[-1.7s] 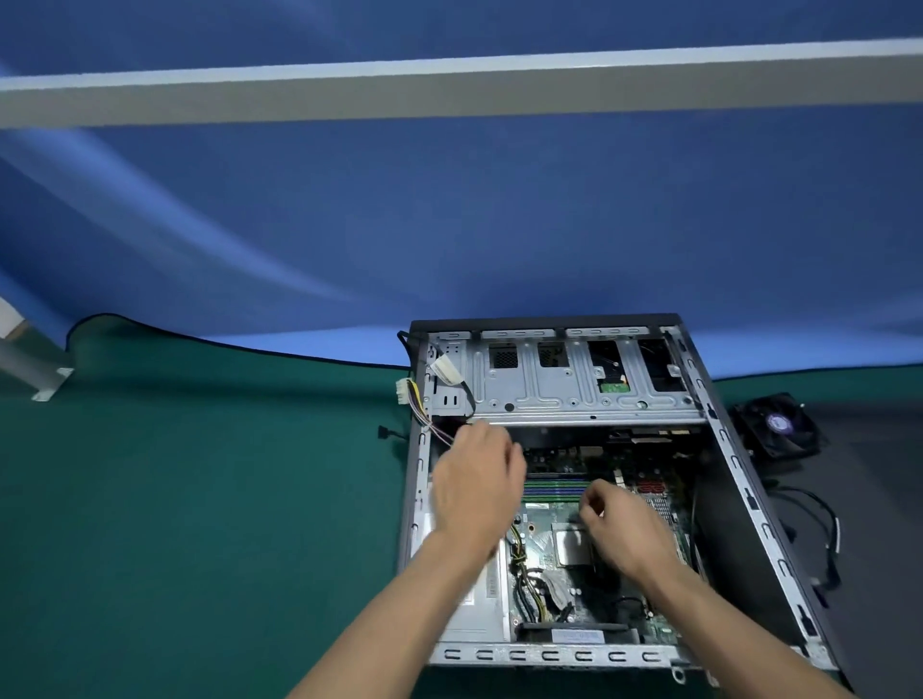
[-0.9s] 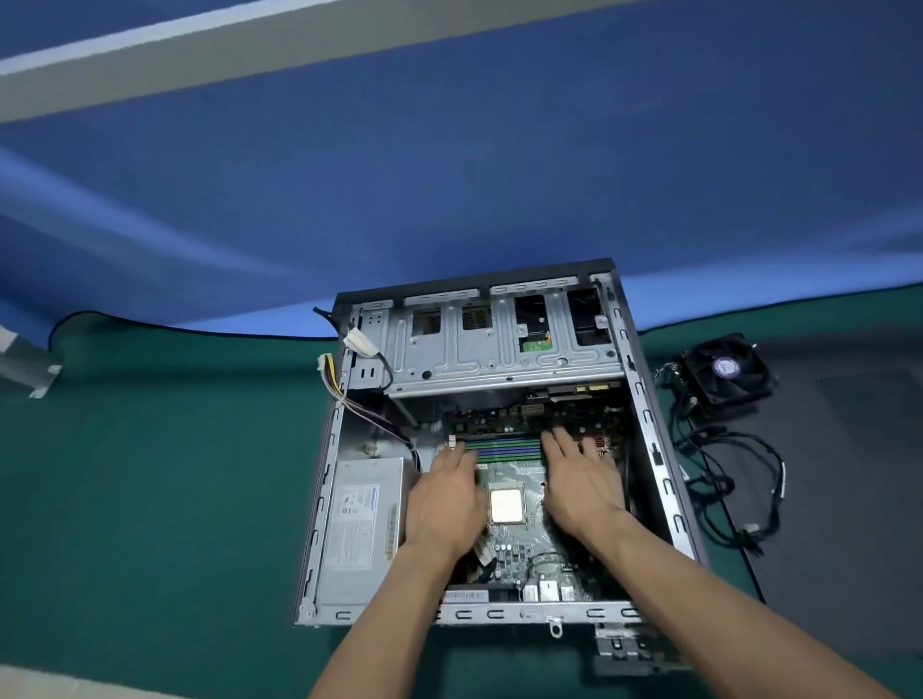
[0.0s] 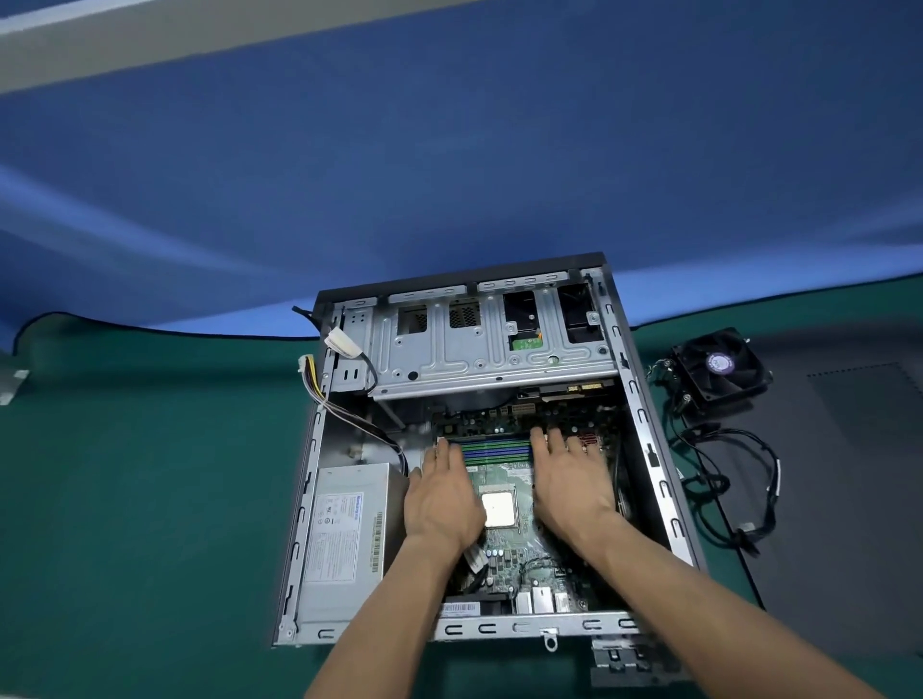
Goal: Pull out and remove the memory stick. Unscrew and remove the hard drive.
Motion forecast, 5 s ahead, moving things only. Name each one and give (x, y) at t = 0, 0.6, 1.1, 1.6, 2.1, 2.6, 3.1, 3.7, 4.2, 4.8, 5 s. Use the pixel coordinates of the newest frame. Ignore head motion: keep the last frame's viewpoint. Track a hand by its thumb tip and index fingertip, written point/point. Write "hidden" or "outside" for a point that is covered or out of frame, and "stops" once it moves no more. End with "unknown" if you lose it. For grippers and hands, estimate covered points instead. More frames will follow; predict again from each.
green memory stick: (490, 438) (490, 438) (500, 438) (509, 436) (498, 440) (604, 545) (797, 640) (741, 624) (746, 631) stops
black cable with yellow connector: hidden hidden hidden hidden hidden hidden hidden (636, 526) (636, 526) (615, 498) (629, 493)
left hand: (466, 481)/(452, 430) (471, 496)/(437, 430) (438, 436)/(454, 434) (451, 436)/(463, 444) (470, 476)/(474, 494) (584, 538)/(592, 577) (599, 530)/(612, 589) (584, 533)/(592, 572) (588, 534)/(594, 554) (629, 576)/(626, 557) (632, 561)/(615, 561)
right hand: (547, 487)/(536, 416) (558, 476)/(535, 429) (547, 468)/(539, 422) (543, 469)/(552, 436) (537, 442)/(522, 448) (606, 494)/(613, 528) (796, 579)/(780, 607) (743, 574)/(738, 593) (681, 457)/(688, 501) (672, 431)/(657, 453) (677, 432)/(658, 459)

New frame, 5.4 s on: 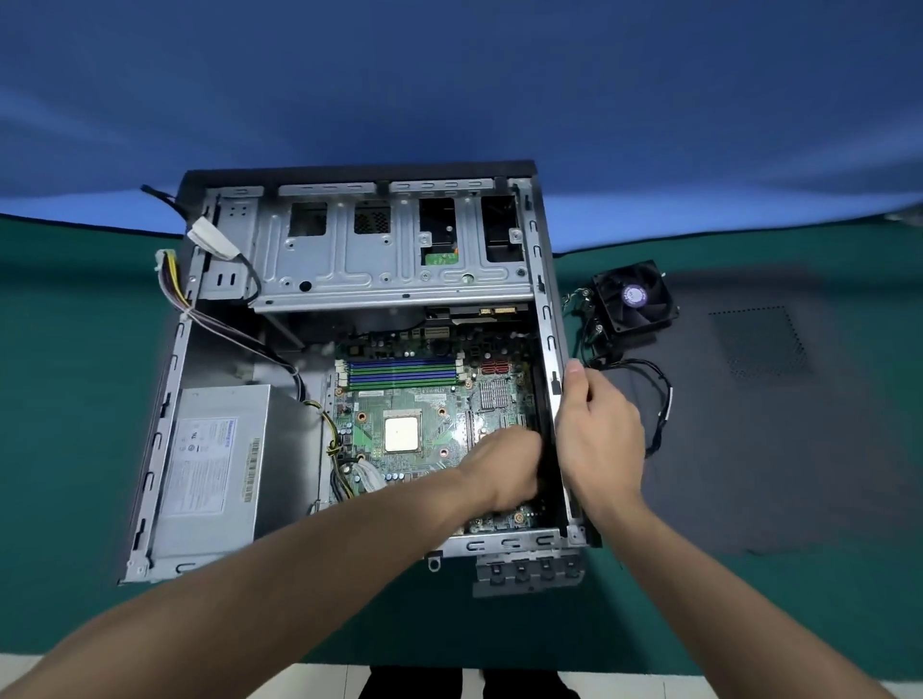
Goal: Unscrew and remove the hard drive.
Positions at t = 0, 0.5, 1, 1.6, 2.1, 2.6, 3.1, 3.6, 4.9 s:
black cable with yellow connector: (539, 414) (540, 407) (539, 402) (520, 402) (515, 353) (519, 342) (509, 379) stops
yellow and black power cable: (336, 444) (336, 444) (336, 444) (336, 444) (336, 444) (336, 444) (336, 444) (336, 444) (321, 416)
left hand: (512, 471)/(519, 483) (515, 473)/(531, 475) (513, 464)/(524, 475) (493, 433)/(521, 433) (502, 364)/(513, 356) (514, 365)/(521, 365) (451, 419)/(454, 423) (459, 493)/(438, 488) (380, 462)/(362, 472)
right hand: (578, 361)/(562, 402) (578, 359)/(561, 405) (576, 359)/(559, 404) (564, 308)/(559, 337) (559, 302)/(555, 344) (556, 304)/(553, 344) (557, 303)/(553, 343) (522, 363)/(572, 318) (459, 427)/(471, 410)

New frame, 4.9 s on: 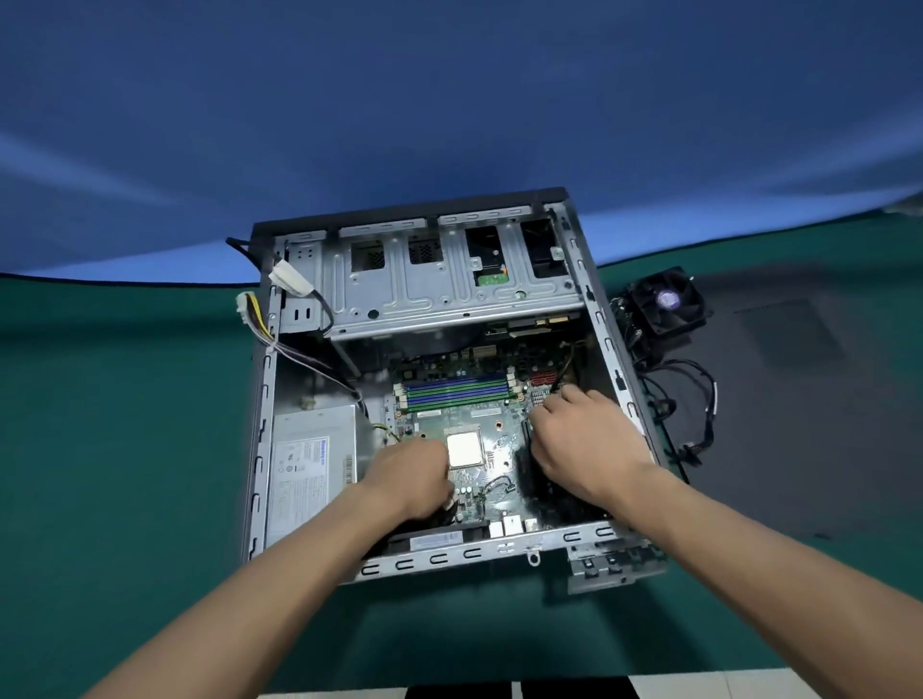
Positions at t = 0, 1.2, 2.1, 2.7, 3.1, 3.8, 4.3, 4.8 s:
yellow and black power cable: (392, 435) (402, 461) (432, 459) (429, 465) (419, 457) (429, 459) stops
left hand: (449, 476)/(434, 487) (432, 505)/(425, 514) (443, 483)/(452, 457) (436, 514)/(437, 521) (442, 505)/(434, 507) (430, 514)/(431, 514) (424, 513)/(430, 516) (437, 496)/(437, 508)
right hand: (528, 432)/(534, 417) (474, 504)/(443, 506) (482, 458)/(477, 457) (463, 487)/(463, 473) (484, 478)/(479, 473) (498, 471)/(497, 486) (500, 475)/(495, 491) (502, 479)/(495, 491)

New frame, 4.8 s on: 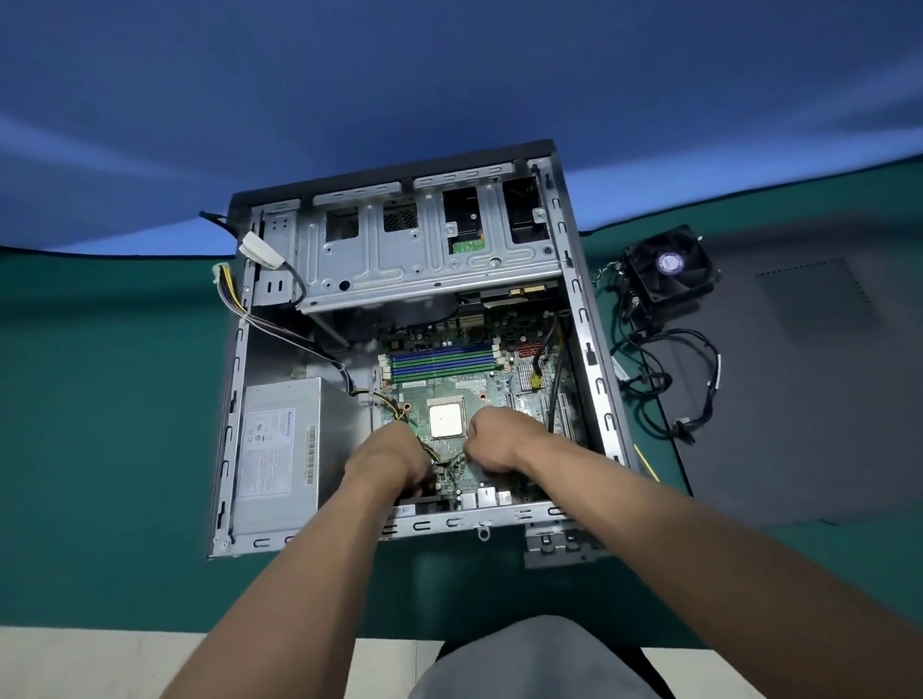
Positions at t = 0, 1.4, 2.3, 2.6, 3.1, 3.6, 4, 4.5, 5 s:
green and yellow screwdriver: hidden (640, 469) (692, 395) (719, 350) (602, 135) (473, 125) (463, 145) (455, 145) (415, 149)
yellow and black power cable: (415, 434) (398, 418) (398, 418) (398, 418) hidden hidden hidden hidden hidden
left hand: (417, 466)/(413, 477) (533, 458)/(536, 478) (529, 425)/(502, 368) (600, 351)/(592, 255) (453, 269)/(454, 240) (455, 256)/(438, 231) (453, 258)/(447, 232) (454, 260)/(446, 232) (445, 256)/(453, 244)
right hand: (480, 451)/(474, 463) (645, 449)/(636, 443) (696, 427)/(717, 423) (730, 361)/(754, 350) (592, 6)/(675, 66) (462, 40)/(519, 60) (458, 69)/(514, 80) (438, 68)/(492, 86) (365, 84)/(427, 86)

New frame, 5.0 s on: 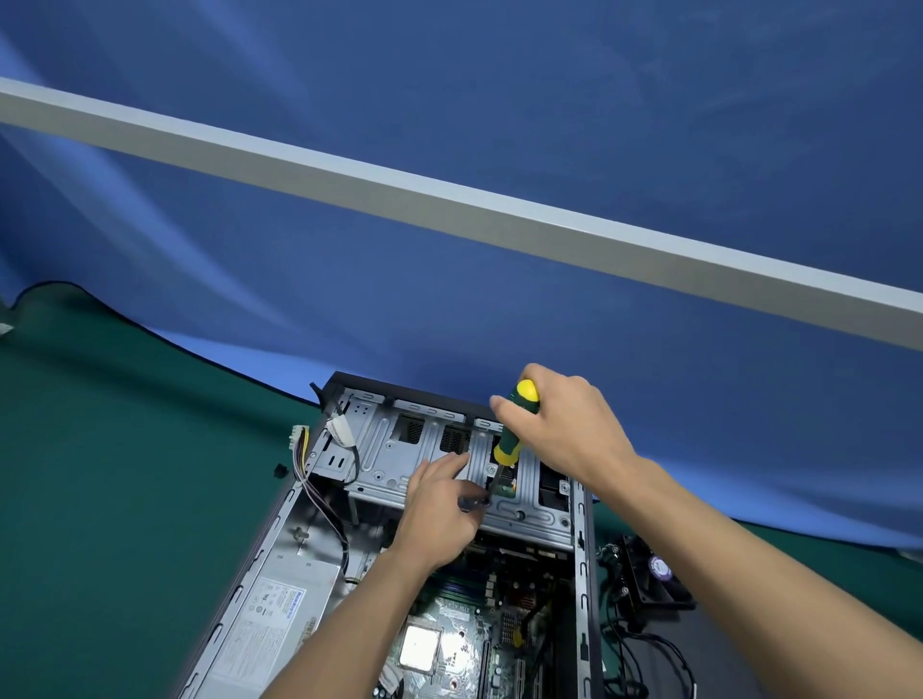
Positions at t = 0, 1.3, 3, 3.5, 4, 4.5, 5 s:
green and yellow screwdriver: (509, 445) (504, 451) (331, 483) (512, 406) (528, 440) (523, 446) (511, 444)
right hand: (491, 392)/(529, 408) (474, 398)/(504, 401) (348, 474)/(341, 454) (478, 376)/(519, 380) (514, 402)/(547, 398) (509, 403)/(543, 405) (486, 399)/(529, 412)

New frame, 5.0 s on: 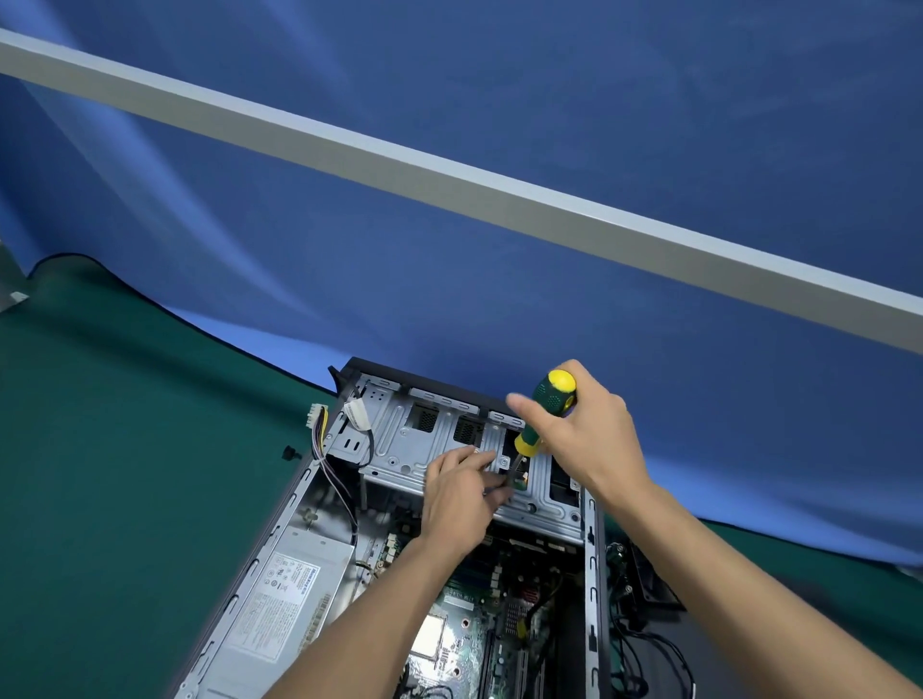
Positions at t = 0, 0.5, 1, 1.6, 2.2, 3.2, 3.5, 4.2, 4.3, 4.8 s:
left hand: (514, 479)/(510, 470) (482, 490)/(503, 477) (485, 490)/(499, 484) (488, 487)/(503, 482) (486, 494)/(494, 482) (498, 483)/(498, 472) (478, 481)/(495, 478) (487, 487)/(503, 479) stops
right hand: (512, 387)/(553, 403) (525, 402)/(556, 402) (512, 395)/(531, 392) (527, 382)/(532, 394) (530, 404)/(528, 382) (509, 382)/(543, 389) (508, 395)/(533, 394) (520, 399)/(547, 385) (532, 385)/(554, 382) (533, 385)/(537, 390)

